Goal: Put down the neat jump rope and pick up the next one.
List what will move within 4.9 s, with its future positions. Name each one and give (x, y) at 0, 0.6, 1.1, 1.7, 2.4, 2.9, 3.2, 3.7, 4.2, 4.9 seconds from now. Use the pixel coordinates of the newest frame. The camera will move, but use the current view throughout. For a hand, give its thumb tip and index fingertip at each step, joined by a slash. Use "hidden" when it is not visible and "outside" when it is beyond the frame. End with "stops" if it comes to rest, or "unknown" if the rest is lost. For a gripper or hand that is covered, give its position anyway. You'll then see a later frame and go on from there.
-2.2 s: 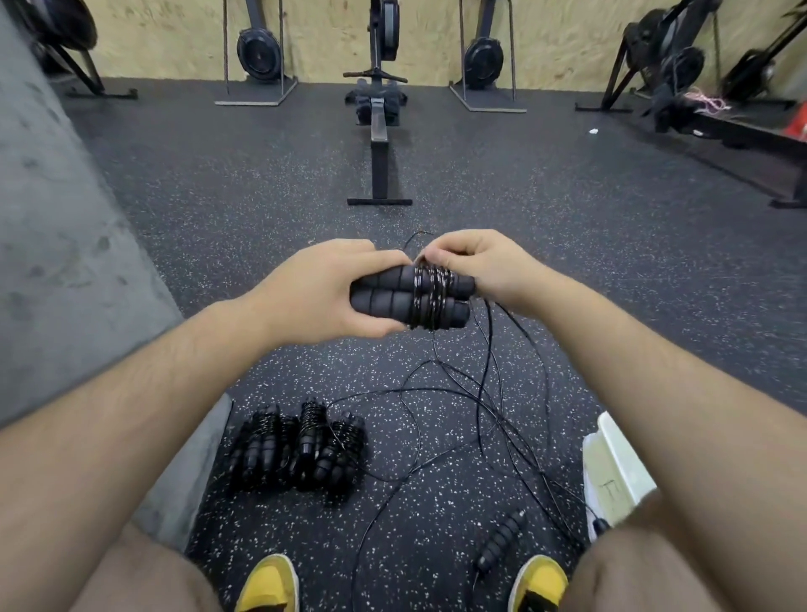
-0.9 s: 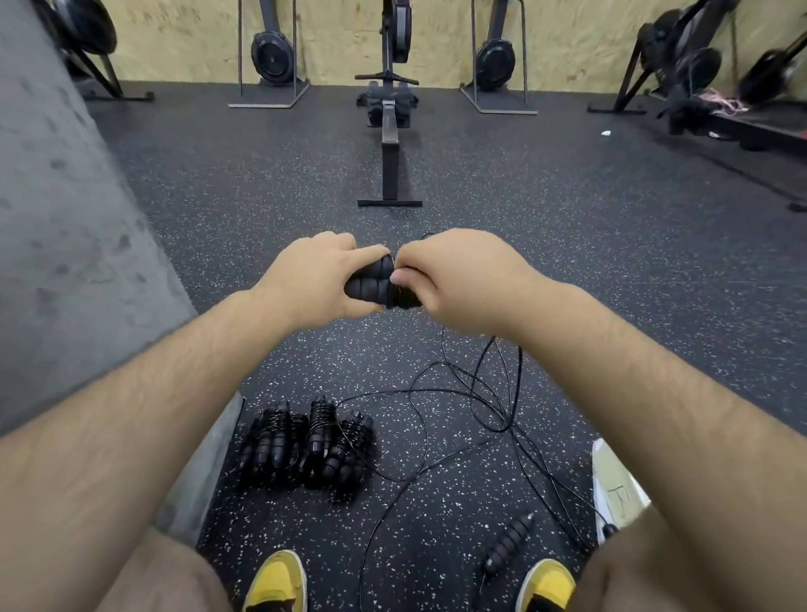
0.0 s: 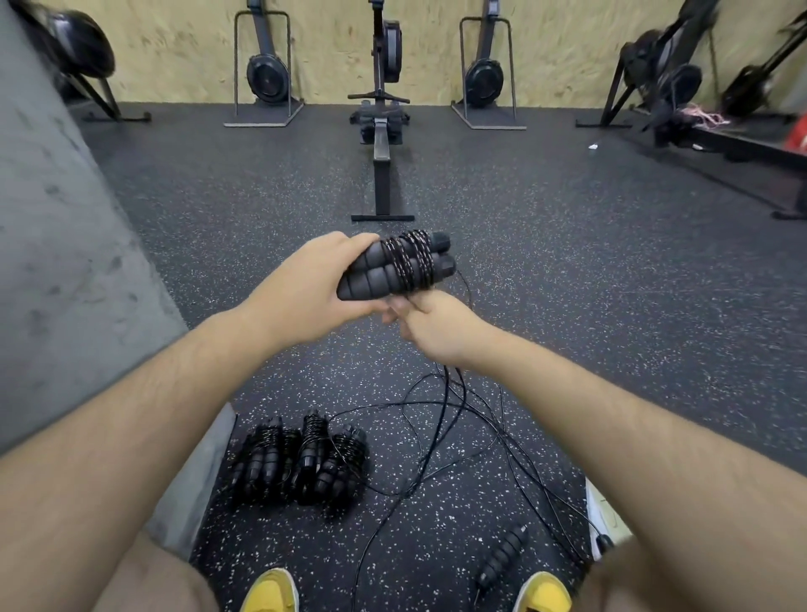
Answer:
black jump rope wound around its handles: (397, 266) (364, 278) (430, 315) (399, 255) (388, 295) (442, 283) (402, 235) (368, 198) (353, 212) (369, 210)
left hand: (388, 306)/(381, 248) (355, 314)/(360, 262) (403, 340)/(413, 294) (395, 296)/(376, 238) (383, 335)/(376, 275) (416, 336)/(409, 277) (405, 271)/(372, 232) (362, 218)/(373, 167) (328, 196)/(355, 169) (351, 202)/(366, 165)
right hand: (395, 300)/(389, 325) (394, 287)/(408, 300) (430, 257)/(432, 266) (382, 313)/(382, 339) (403, 262)/(398, 266) (443, 280)/(437, 285) (396, 285)/(392, 304) (364, 262)/(360, 254) (382, 231)/(379, 184) (399, 243)/(406, 261)

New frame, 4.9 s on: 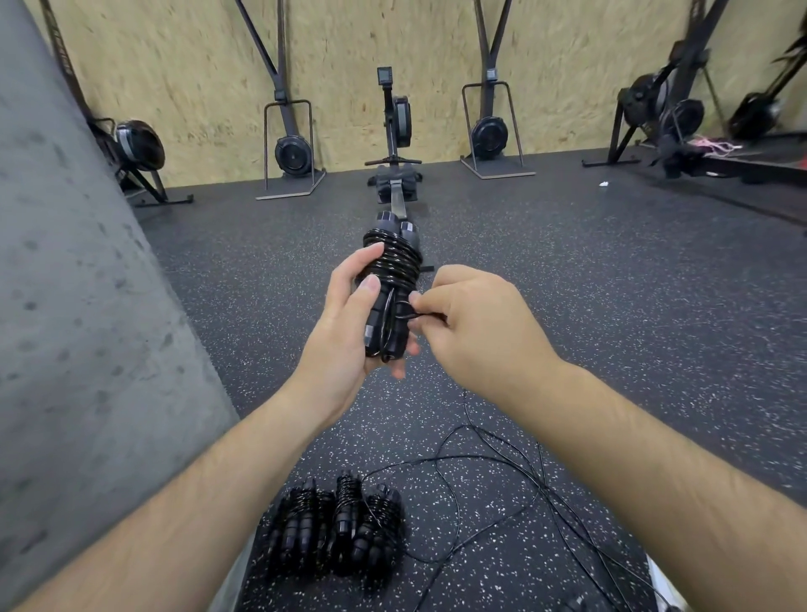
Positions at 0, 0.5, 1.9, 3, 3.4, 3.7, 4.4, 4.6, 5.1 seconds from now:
black jump rope wound around its handles: (391, 288) (394, 292) (378, 284) (361, 278) (339, 267) (359, 279) (354, 298) (363, 310) (347, 366)
left hand: (375, 281)/(386, 249) (397, 300)/(394, 254) (389, 290)/(370, 240) (367, 282)/(349, 241) (342, 265)/(325, 229) (363, 278)/(353, 244) (371, 308)/(357, 267) (383, 348)/(373, 291) (334, 399)/(329, 352)
right hand: (419, 314)/(427, 329) (413, 327)/(415, 330) (395, 307)/(385, 299) (368, 299)/(355, 294) (367, 297)/(365, 284) (366, 296)/(359, 299) (373, 297)/(372, 287) (354, 315)/(375, 300) (335, 376)/(356, 359)

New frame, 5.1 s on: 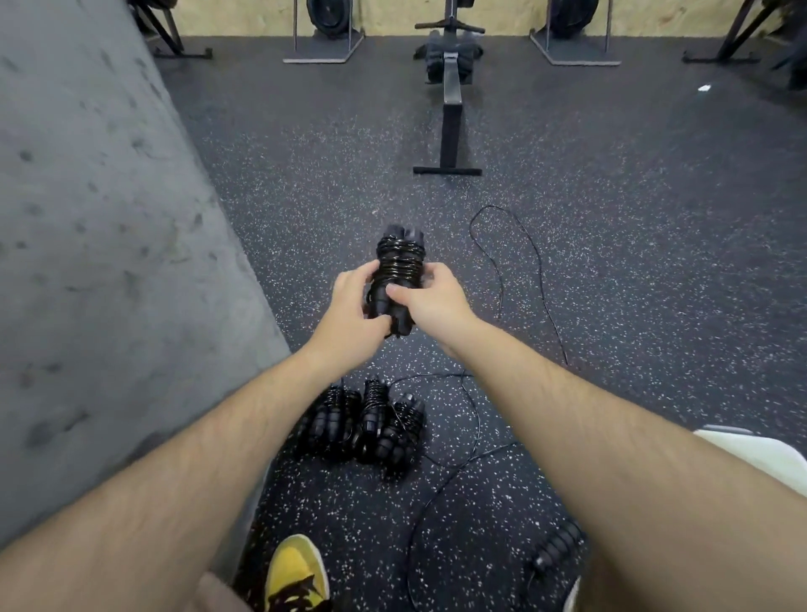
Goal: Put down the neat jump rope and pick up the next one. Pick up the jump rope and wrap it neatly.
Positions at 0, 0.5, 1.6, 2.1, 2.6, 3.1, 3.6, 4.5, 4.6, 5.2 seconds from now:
black jump rope wound around its handles: (397, 280) (363, 389) (349, 416) stops
loose black jump rope with foam handles: (479, 457) (479, 457) (489, 452) (490, 456) (491, 448) (495, 446) (492, 453) (498, 465) (501, 467) (558, 396)
left hand: (382, 317)/(381, 263) (347, 408)/(349, 382) (475, 462)/(471, 454) (470, 471)/(468, 469) (466, 427)/(464, 429) (473, 418)/(483, 409) (470, 467)/(470, 454) (483, 477)/(475, 471) (493, 467)/(489, 462) (582, 323)/(590, 332)
right hand: (386, 291)/(409, 274) (358, 398)/(379, 385) (489, 468)/(484, 453) (493, 491)/(486, 457) (498, 446)/(496, 470) (499, 445)/(496, 450) (506, 477)/(510, 460) (515, 469)/(516, 469) (517, 455)/(518, 462) (594, 325)/(608, 304)

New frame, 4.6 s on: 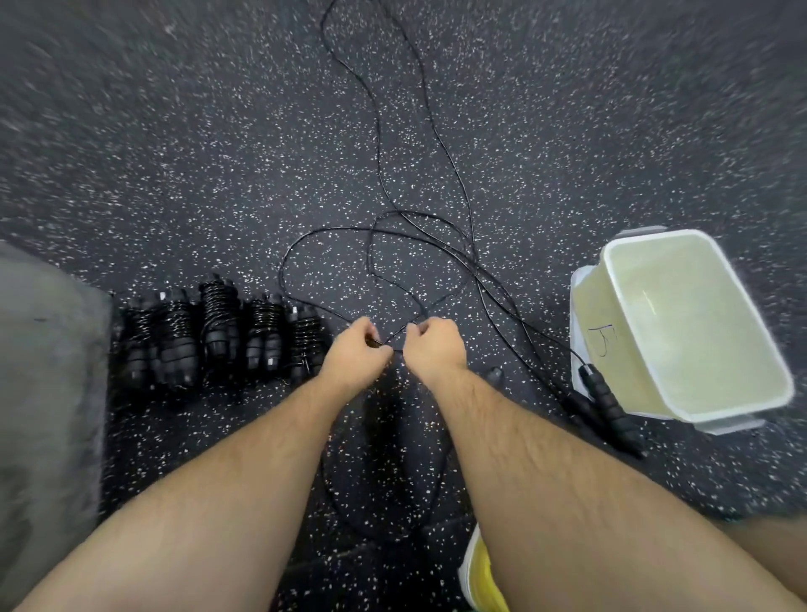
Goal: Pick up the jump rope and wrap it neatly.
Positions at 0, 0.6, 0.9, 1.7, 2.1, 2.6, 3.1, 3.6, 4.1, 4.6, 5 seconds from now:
loose black jump rope with foam handles: (401, 341) (432, 246) (393, 131) (326, 175) (334, 172) (318, 179) (322, 184) (315, 158) (282, 94) (349, 118) (367, 138)
left hand: (384, 349)/(379, 344) (422, 47)/(443, 70) outside outside outside outside outside outside outside outside outside
right hand: (412, 326)/(416, 333) (452, 51)/outside outside outside outside outside outside unknown

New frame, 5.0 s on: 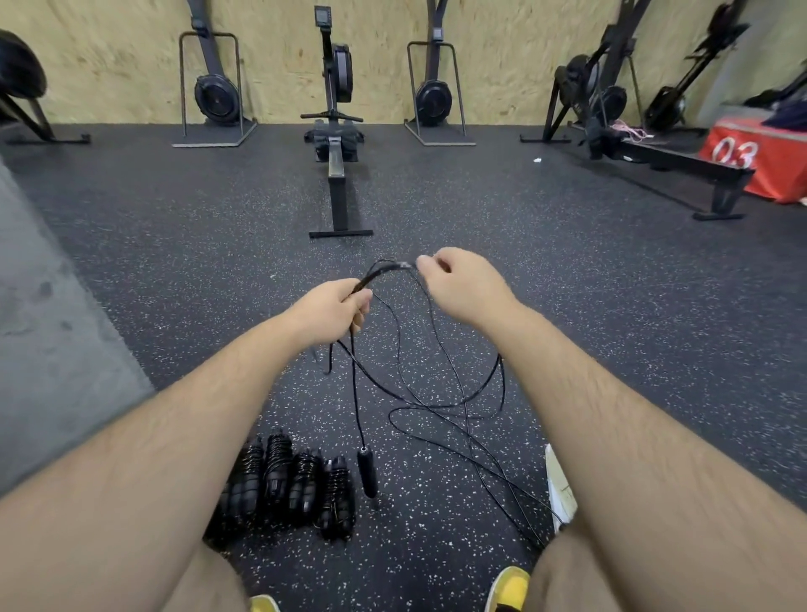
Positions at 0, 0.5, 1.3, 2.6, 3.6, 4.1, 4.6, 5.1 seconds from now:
loose black jump rope with foam handles: (406, 360) (406, 359) (406, 363) (422, 372) (415, 369) (415, 353) (420, 358) (405, 342)
left hand: (366, 290)/(364, 312) (369, 298)/(364, 318) (369, 259)/(369, 288) (369, 258)/(363, 248) (400, 242)/(400, 238) (415, 335)/(418, 342) (441, 337)/(438, 337) (385, 230)/(394, 256)
right hand: (423, 256)/(435, 285) (419, 261)/(420, 284) (402, 266)/(412, 290) (390, 299)/(387, 269) (364, 298)/(367, 295) (401, 228)/(395, 246) (442, 227)/(418, 241) (380, 329)/(389, 316)

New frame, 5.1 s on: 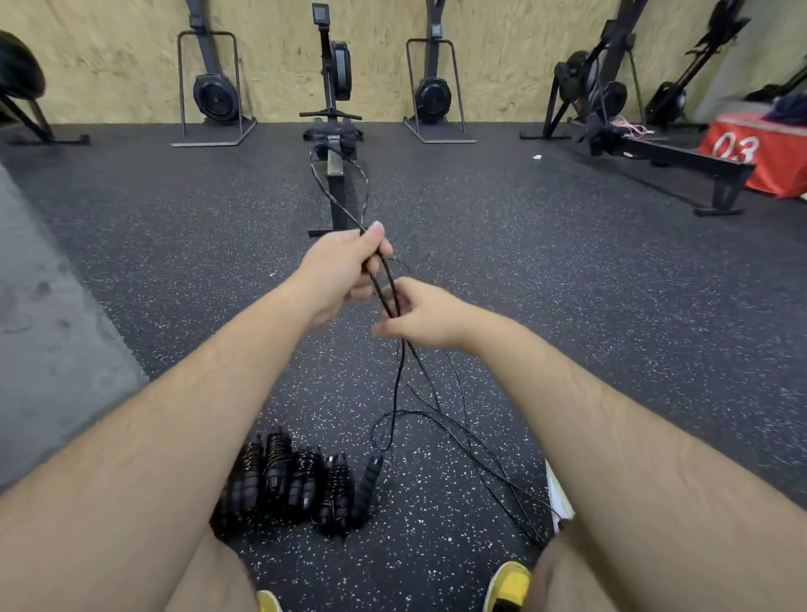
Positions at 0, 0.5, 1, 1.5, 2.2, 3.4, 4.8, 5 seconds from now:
loose black jump rope with foam handles: (401, 338) (387, 328) (390, 331) (388, 349) (396, 360) (382, 355) (370, 360) (369, 350)
left hand: (380, 226)/(389, 253) (394, 308)/(401, 323) (373, 244)/(391, 271) (376, 256)/(385, 278) (385, 285)/(388, 301) (381, 257)/(392, 265) (375, 269)/(374, 287) (371, 244)/(379, 259)
right hand: (375, 326)/(385, 312) (406, 237)/(400, 246) (379, 275)/(381, 274) (404, 315)/(383, 305) (402, 284)/(388, 282) (384, 295)/(389, 298) (390, 292)/(377, 284) (365, 326)/(377, 327)

